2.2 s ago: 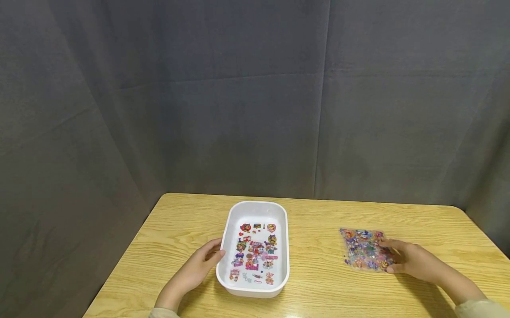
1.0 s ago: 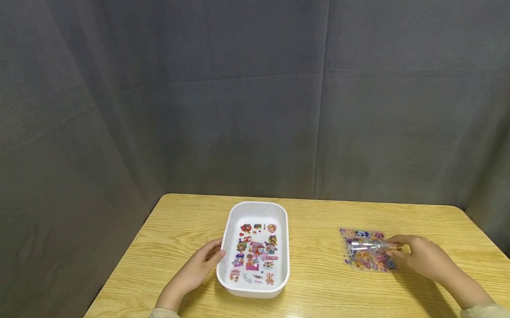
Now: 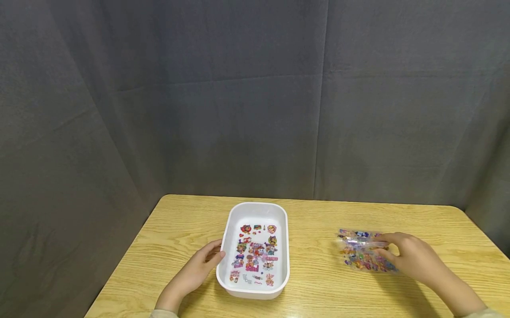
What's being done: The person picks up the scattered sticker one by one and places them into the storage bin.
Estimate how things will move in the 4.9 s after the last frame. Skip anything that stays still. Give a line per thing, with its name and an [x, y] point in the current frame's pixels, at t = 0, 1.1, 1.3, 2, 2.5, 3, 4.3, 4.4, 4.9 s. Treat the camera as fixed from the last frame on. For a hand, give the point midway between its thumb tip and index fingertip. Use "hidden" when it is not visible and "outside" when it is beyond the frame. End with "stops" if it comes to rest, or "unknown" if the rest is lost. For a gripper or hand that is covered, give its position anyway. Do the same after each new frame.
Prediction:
clear sheet of colorful cartoon stickers: [361, 242] [333, 242] [325, 243] [298, 245] [286, 247] [270, 257] [256, 269] stops
right hand: [367, 242] [338, 240] [330, 240] [309, 239] [299, 239] [285, 247] [272, 258] stops

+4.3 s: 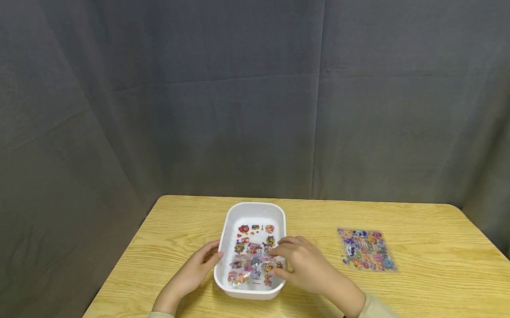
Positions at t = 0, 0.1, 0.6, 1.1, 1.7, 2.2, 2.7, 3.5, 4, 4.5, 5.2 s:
clear sheet of colorful cartoon stickers: [254, 269] [254, 269] [254, 269] [252, 257] stops
right hand: [270, 258] [269, 259] [267, 259] [268, 261] [272, 257] [283, 254] [293, 252] [308, 252] [318, 253] [333, 253] [351, 252]

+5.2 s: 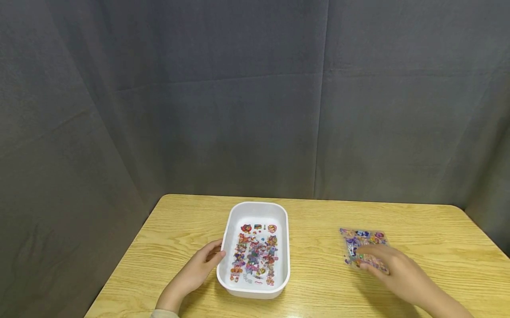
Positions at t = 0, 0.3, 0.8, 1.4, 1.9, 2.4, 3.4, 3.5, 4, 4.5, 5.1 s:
right hand: [353, 252] [359, 252] [368, 254] [374, 251] [376, 252] [375, 250] [374, 249] [374, 249] [373, 252] [375, 252] [375, 247]

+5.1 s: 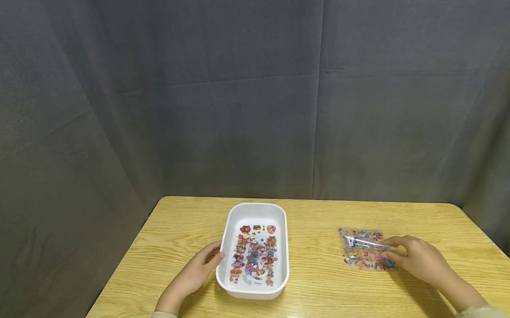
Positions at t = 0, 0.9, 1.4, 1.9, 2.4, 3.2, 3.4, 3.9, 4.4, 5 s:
clear sheet of colorful cartoon stickers: [368, 246] [362, 245] [356, 246] [346, 244] [332, 245] [314, 243] [308, 243] [294, 243] [283, 246] [272, 253]
right hand: [374, 246] [366, 245] [361, 244] [352, 240] [339, 242] [321, 238] [315, 237] [303, 237] [293, 240] [285, 246]

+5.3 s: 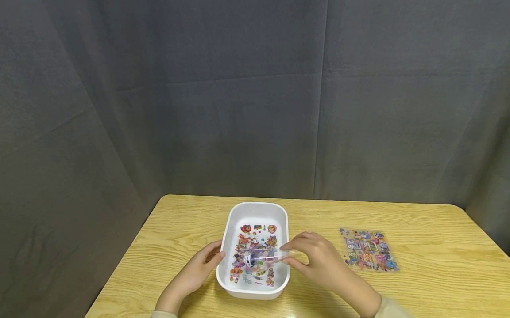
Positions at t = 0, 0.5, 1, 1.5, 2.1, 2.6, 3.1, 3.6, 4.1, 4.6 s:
clear sheet of colorful cartoon stickers: [267, 259] [258, 264] [254, 270] [254, 271] [256, 248] stops
right hand: [281, 249] [273, 254] [269, 260] [267, 261] [268, 261] [274, 257] [288, 251] [301, 246] [314, 246] [329, 247]

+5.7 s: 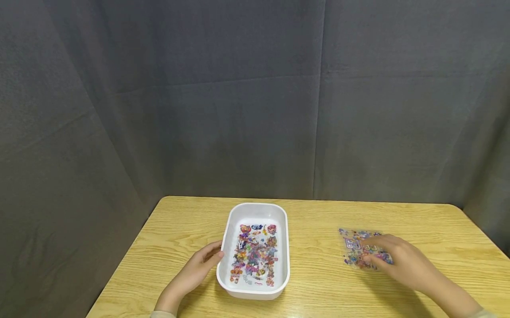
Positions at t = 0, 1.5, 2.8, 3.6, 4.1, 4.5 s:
right hand: [357, 245] [373, 246] [371, 249] [371, 253] [371, 251] [373, 247]

